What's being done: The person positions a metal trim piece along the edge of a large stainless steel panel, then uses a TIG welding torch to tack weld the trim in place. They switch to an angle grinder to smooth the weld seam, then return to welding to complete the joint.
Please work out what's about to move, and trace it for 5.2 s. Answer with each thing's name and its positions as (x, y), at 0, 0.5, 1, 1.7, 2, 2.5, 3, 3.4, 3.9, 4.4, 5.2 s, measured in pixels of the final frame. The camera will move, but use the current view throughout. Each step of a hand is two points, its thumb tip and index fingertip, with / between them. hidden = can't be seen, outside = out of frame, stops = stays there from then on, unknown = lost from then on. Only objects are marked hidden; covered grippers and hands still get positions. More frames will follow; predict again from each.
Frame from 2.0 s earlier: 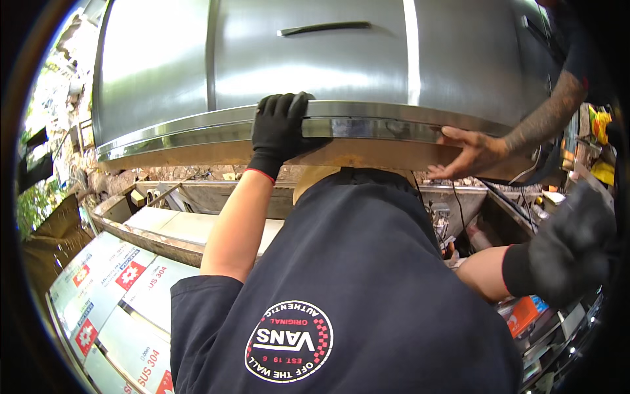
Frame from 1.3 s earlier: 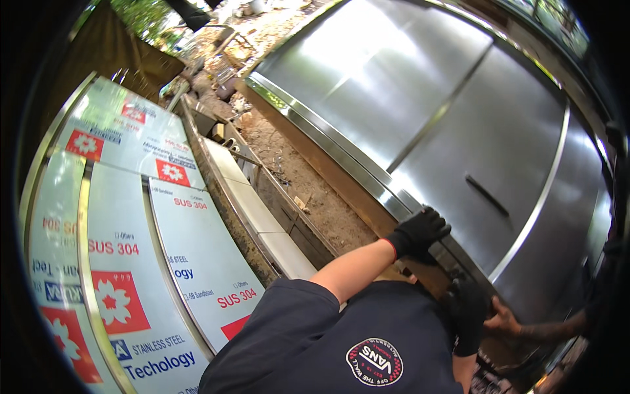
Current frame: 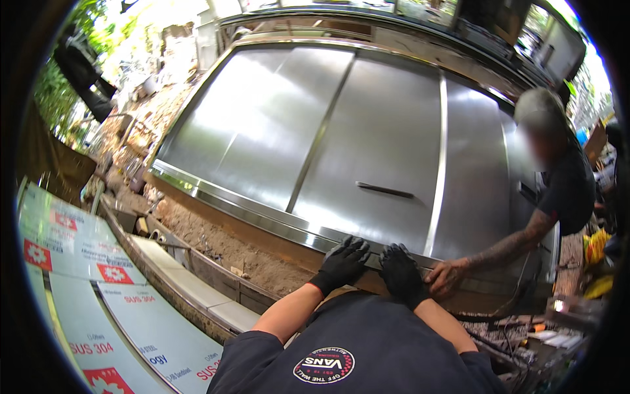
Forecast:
short dark metal bar: (385, 189) (385, 189) (385, 189) (385, 189) (385, 189) (385, 189) (385, 189) (395, 199) (358, 294) hidden hidden
left hand: (365, 268)/(368, 251) (372, 268)/(376, 251) (370, 265)/(374, 257) (311, 235)/(308, 233) (219, 181)/(216, 179) (211, 184)/(206, 164) (206, 184)/(204, 166) (206, 182)/(203, 166) (205, 183)/(201, 166) (202, 179)/(196, 166) (216, 186)/(207, 171)
right hand: (382, 273)/(383, 257) (381, 269)/(380, 257) (386, 270)/(383, 267) (352, 269)/(350, 241) (305, 255)/(310, 229) (306, 249)/(312, 230) (323, 226)/(328, 217) (407, 204)/(406, 196) (375, 305)/(378, 293) (367, 290)/(369, 286) (513, 193)/(523, 182)

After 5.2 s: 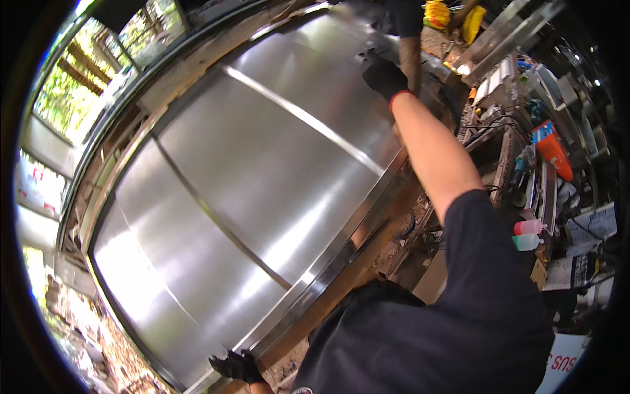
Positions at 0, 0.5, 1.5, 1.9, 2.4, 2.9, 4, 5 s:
TIG welding torch: (410, 71) (410, 71) (403, 74) (411, 60) (509, 149) (548, 192) (541, 191) (532, 188)
thin welding filler rod: hidden (419, 82) (414, 67) (434, 73) (521, 147) (541, 198) (553, 192) hidden
left hand: (230, 350)/(212, 354) (241, 353)/(227, 354) (339, 191)/(332, 194) (331, 182)/(321, 184) (307, 166)/(305, 174) (346, 144)/(349, 160) (434, 116)/(430, 112) (393, 201)/(376, 178)
right hand: (367, 71)/(362, 56) (307, 197)/(301, 192) (418, 83)/(418, 81) (428, 85)/(428, 81) (499, 168)/(497, 168) (539, 200)/(539, 202) (537, 211)/(540, 203) (509, 234)/(511, 229)

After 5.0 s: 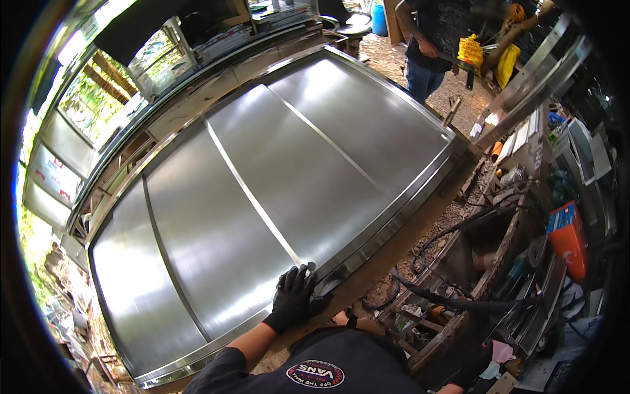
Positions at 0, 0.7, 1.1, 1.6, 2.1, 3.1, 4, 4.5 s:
left hand: (326, 299)/(314, 272) (327, 298)/(320, 275) (327, 298)/(319, 276) (286, 307)/(273, 287) (208, 353)/(192, 341) (194, 359)/(176, 344) stops
right hand: (482, 345)/(488, 339) (463, 356)/(472, 355) (482, 344)/(495, 344) (434, 270)/(457, 253) (252, 302)/(244, 283) (251, 320)/(246, 290) (249, 321)/(244, 291) (251, 317)/(239, 289)

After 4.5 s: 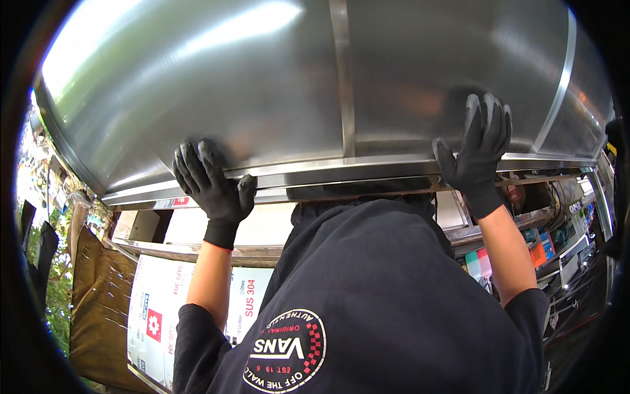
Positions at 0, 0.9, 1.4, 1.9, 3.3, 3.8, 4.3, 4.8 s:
left hand: (251, 174)/(202, 139) (258, 157)/(209, 135) (302, 172)/(293, 152) (302, 165)/(297, 151) (325, 158)/(331, 136) (490, 161)/(510, 142) (508, 131)/(497, 113) (509, 134)/(499, 120)
right hand: (440, 137)/(472, 95) (371, 176)/(369, 163) (356, 174)/(353, 156) (357, 171)/(355, 153) (356, 184)/(363, 160) (496, 185)/(508, 174) (568, 144)/(566, 144) (568, 136)/(571, 133)

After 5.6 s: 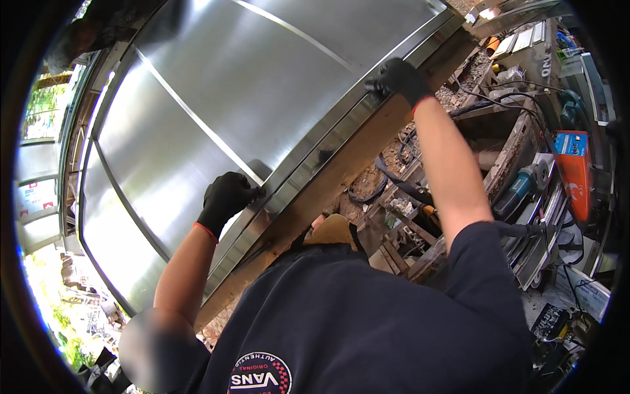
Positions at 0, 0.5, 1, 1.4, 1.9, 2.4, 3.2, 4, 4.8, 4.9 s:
left hand: (262, 193)/(245, 196) (270, 193)/(250, 187) (277, 191)/(239, 179) (273, 196)/(245, 179) (259, 204)/(248, 186) (265, 212)/(257, 190) (280, 217)/(274, 195) (295, 214)/(283, 186) (290, 204)/(281, 180) (291, 204)/(280, 179)
right hand: (369, 81)/(384, 84) (375, 84)/(387, 85) (380, 82)/(393, 82) (373, 88)/(377, 87) (390, 181)/(399, 175) (478, 232)/(482, 228) (482, 241)/(488, 250) (511, 185)/(520, 181) (480, 158)/(484, 150) (478, 147)/(484, 138)

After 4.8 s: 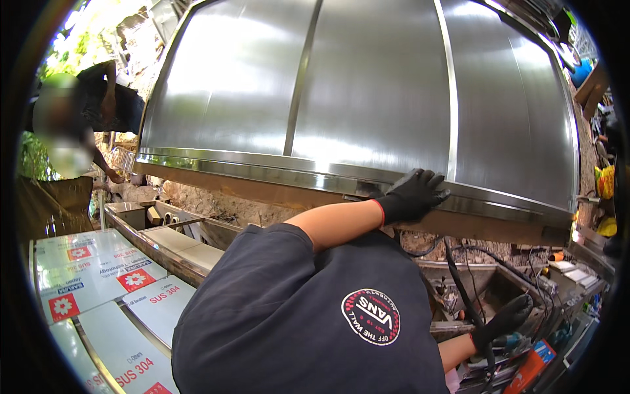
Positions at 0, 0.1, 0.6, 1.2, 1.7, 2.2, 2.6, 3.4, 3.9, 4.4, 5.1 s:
thin welding filler rod: (527, 300) (527, 295) (529, 268) (502, 288) (505, 288) (509, 287) (550, 234) (527, 191) (532, 192) (539, 197) (550, 203)
left hand: (432, 207)/(447, 190) (431, 208)/(447, 188) (430, 208)/(445, 188) (437, 208)/(449, 184) (438, 211)/(452, 185) (453, 177)/(449, 170) (453, 183)/(439, 178) (436, 182)/(423, 158) (450, 198)/(451, 186) (485, 186)/(483, 147) (488, 220)/(501, 188)
right hand: (525, 299)/(526, 298) (527, 293)/(531, 293) (523, 270)/(526, 266) (509, 295)/(512, 291) (497, 293)/(498, 289) (506, 288)/(509, 284) (534, 224)/(536, 229) (521, 198)/(529, 195) (529, 202)/(528, 199) (547, 185)/(540, 182) (555, 213)/(552, 202)

